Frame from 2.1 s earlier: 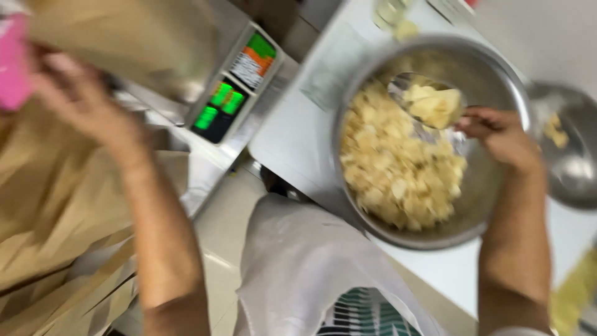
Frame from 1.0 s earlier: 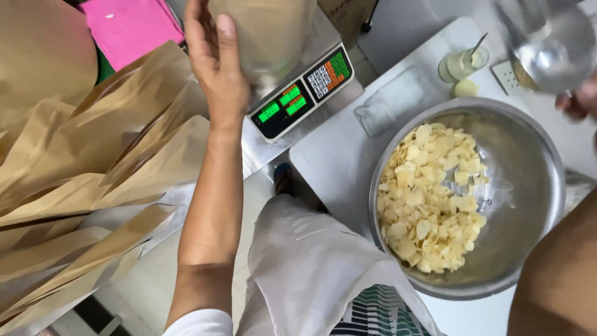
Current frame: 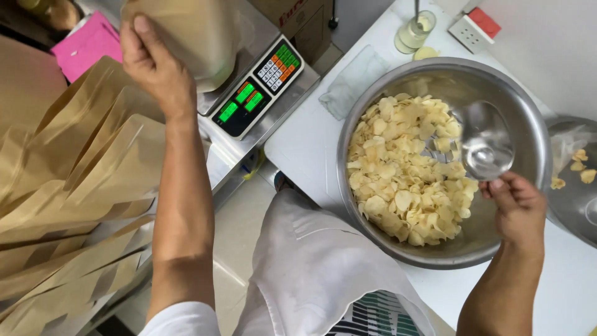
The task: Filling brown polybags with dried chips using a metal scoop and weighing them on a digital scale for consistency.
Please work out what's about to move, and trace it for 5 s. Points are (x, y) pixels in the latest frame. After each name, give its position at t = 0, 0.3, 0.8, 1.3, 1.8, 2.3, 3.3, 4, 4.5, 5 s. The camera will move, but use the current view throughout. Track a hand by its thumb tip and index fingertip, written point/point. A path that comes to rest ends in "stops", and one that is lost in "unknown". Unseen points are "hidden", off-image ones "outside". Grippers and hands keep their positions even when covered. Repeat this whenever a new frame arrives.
metal scoop: (485, 142) (460, 126) (403, 106) (341, 143) (275, 188) (259, 206) (335, 191) (517, 216) (458, 151) (448, 216)
brown paper pouch: (185, 39) (277, 85) (372, 190) (232, 275) outside outside hidden hidden hidden hidden
brown paper pouch: hidden hidden hidden hidden hidden hidden hidden (206, 313) (306, 317) (312, 277)
left hand: (139, 24)/(156, 47) (215, 86)/(216, 114) (316, 225)/(328, 227) (167, 325)/(175, 312) outside outside outside (174, 255)/(170, 265) (273, 281)/(278, 274) (301, 228)/(303, 234)
right hand: (493, 182)/(491, 177) (498, 167)/(496, 155) (408, 164)/(404, 162) (348, 175)/(355, 179) (296, 215)/(292, 219) (278, 234)/(275, 236) (341, 222)/(344, 235) (515, 248)/(517, 251) (480, 173)/(484, 159) (449, 201)/(465, 203)

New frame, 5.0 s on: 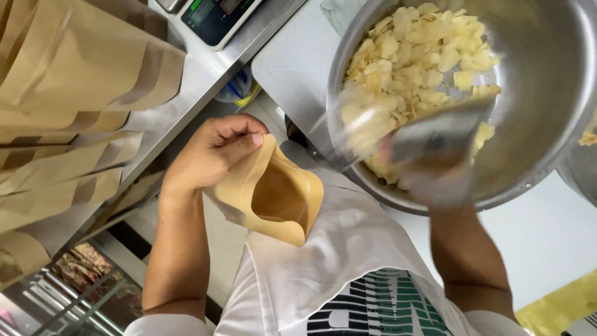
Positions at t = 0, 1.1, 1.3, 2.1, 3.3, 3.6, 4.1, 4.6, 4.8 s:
metal scoop: (438, 135) (331, 139) (314, 179) (307, 160) (400, 80) (411, 70) (552, 40) outside (520, 105)
brown paper pouch: (269, 191) (255, 129) (254, 124) (275, 107) (260, 80) (279, 58) (386, 20) (413, 53) (354, 45)
clear plastic cup funnel: (353, 131) (304, 103) (302, 122) (329, 105) (284, 60) (306, 33) (485, 31) (480, 21) (403, 13)
left hand: (261, 137)/(264, 145) (263, 67)/(270, 75) (262, 65)/(270, 72) (284, 67)/(287, 61) (222, 68)/(214, 59) (240, 49)/(237, 42) (370, 23)/(380, 19) (356, 34)/(367, 23) (296, 43)/(288, 33)
right hand: (444, 116)/(464, 120) (329, 149)/(334, 144) (315, 167)/(325, 166) (321, 153)/(328, 152) (434, 61)/(436, 68) (441, 73)/(445, 86) outside outside (560, 135)/(561, 126)

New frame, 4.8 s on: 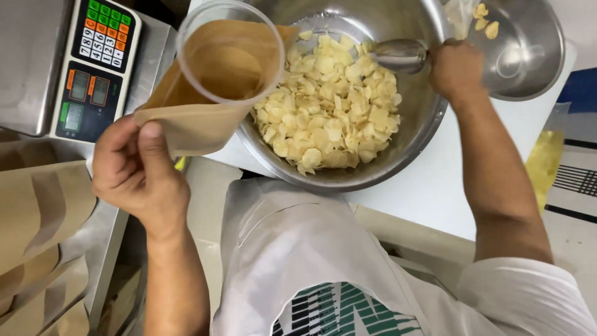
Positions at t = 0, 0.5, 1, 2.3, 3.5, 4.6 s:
metal scoop: (398, 56) (401, 66) hidden outside hidden outside
brown paper pouch: (207, 98) (215, 83) (227, 74) (285, 71) (253, 63) (276, 69)
clear plastic cup funnel: (230, 53) (225, 58) (244, 42) (314, 38) (279, 33) (304, 38)
left hand: (149, 127)/(139, 120) (162, 123)/(151, 120) (175, 102)/(163, 99) (236, 82)/(236, 65) (196, 78)/(187, 71) (219, 82)/(223, 69)
right hand: (439, 65)/(437, 57) (425, 70)/(421, 69) (384, 113)/(376, 113) (496, 6)/(486, 2) (366, 119)/(361, 119) (486, 3)/outside

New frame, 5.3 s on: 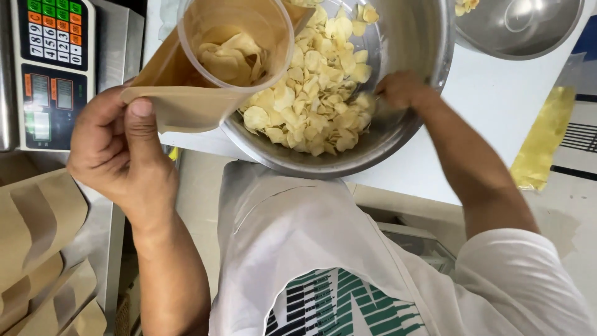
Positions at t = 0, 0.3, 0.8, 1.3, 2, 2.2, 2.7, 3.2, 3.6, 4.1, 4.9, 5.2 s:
metal scoop: outside outside (415, 28) outside (379, 39) (375, 61) (300, 118) (430, 49) (450, 37) outside outside outside
brown paper pouch: (205, 79) (203, 81) (240, 66) (279, 56) (177, 81) (172, 81) (185, 81) (221, 69) (228, 53) (313, 56) (273, 97) (264, 94)
clear plastic cup funnel: (236, 39) (235, 38) (276, 17) (319, 7) (190, 69) (177, 72) (198, 69) (252, 31) (270, 20) (366, 15) (330, 66) (337, 53)
left hand: (140, 101)/(131, 90) (137, 99)/(129, 87) (175, 72)/(178, 60) (224, 63)/(229, 47) (105, 125)/(91, 122) (106, 128)/(87, 119) (109, 116)/(115, 115) (134, 60)/(148, 51) (160, 46)/(173, 32) (261, 38)/(268, 26) (214, 90)/(224, 75) (199, 93)/(213, 78)
right hand: (379, 96)/(374, 95) (342, 121)/(337, 119) (481, 26)/(465, 23) outside (415, 53)/(409, 44) (408, 68)/(400, 64) (329, 126)/(323, 121) (492, 65)/(479, 50) (515, 68)/(500, 52) outside (367, 47)/(393, 72) (377, 36)/(413, 87)

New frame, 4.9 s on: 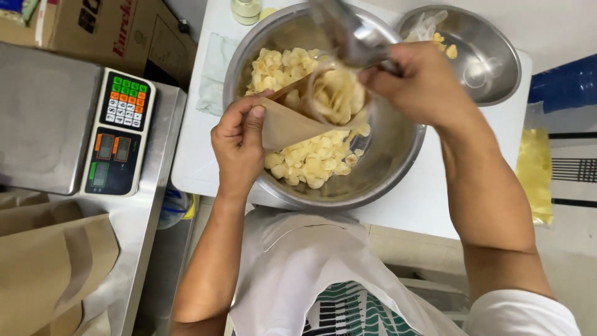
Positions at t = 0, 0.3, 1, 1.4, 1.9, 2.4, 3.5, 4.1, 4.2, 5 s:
metal scoop: (349, 33) (384, 31) (322, 47) (324, 56) (387, 109) (372, 108) (362, 95) (310, 72) (303, 68) (397, 78)
brown paper pouch: (300, 112) (305, 105) (246, 132) (233, 130) (187, 148) (174, 159) (220, 124) (279, 114) (277, 115) (119, 98)
clear plastic cup funnel: (338, 93) (343, 84) (268, 64) (281, 71) hidden hidden hidden hidden hidden hidden
left hand: (261, 108)/(267, 100) (250, 111)/(259, 103) (175, 158)/(184, 142) (163, 157)/(176, 170) (158, 152)/(155, 141) (165, 154)/(161, 145) (202, 131)/(208, 137) (241, 123)/(246, 114) (235, 125)/(240, 115) outside
right hand: (361, 79)/(381, 91) (367, 72)/(397, 98) (294, 79)/(298, 99) (309, 78)/(309, 92) (383, 135)/(385, 142) (391, 124)/(393, 126) (392, 105)/(389, 109) (378, 55)/(352, 53) (365, 45)/(339, 47) (414, 113)/(410, 118)

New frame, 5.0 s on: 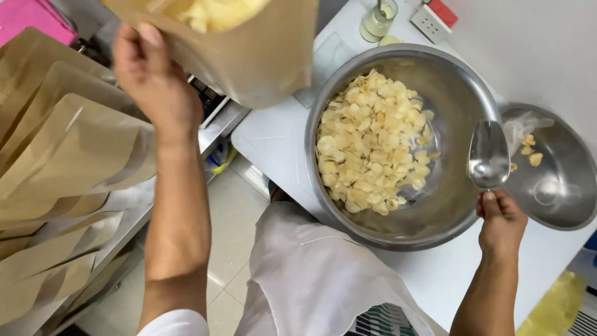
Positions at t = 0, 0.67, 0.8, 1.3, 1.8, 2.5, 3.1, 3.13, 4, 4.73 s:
metal scoop: (489, 154) (470, 175) (467, 173) (456, 165) (422, 138) (404, 109) (357, 114) (355, 114) (396, 99) (366, 133)
brown paper pouch: (238, 45) (144, 19) (155, 40) stops
left hand: (145, 27)/(156, 30) outside outside outside (109, 76)/(88, 73) (247, 182)/(232, 171) (249, 229)/(249, 227) (248, 231)/(248, 229) (235, 264)/(236, 263) (216, 196)/(215, 193)
right hand: (488, 193)/(482, 195) (463, 209)/(458, 209) (459, 206)/(452, 209) (448, 198)/(443, 203) (438, 166)/(438, 161) (424, 125)/(414, 120) (387, 129)/(380, 119) (384, 129)/(377, 119) (425, 117)/(418, 103) (395, 140)/(389, 135)

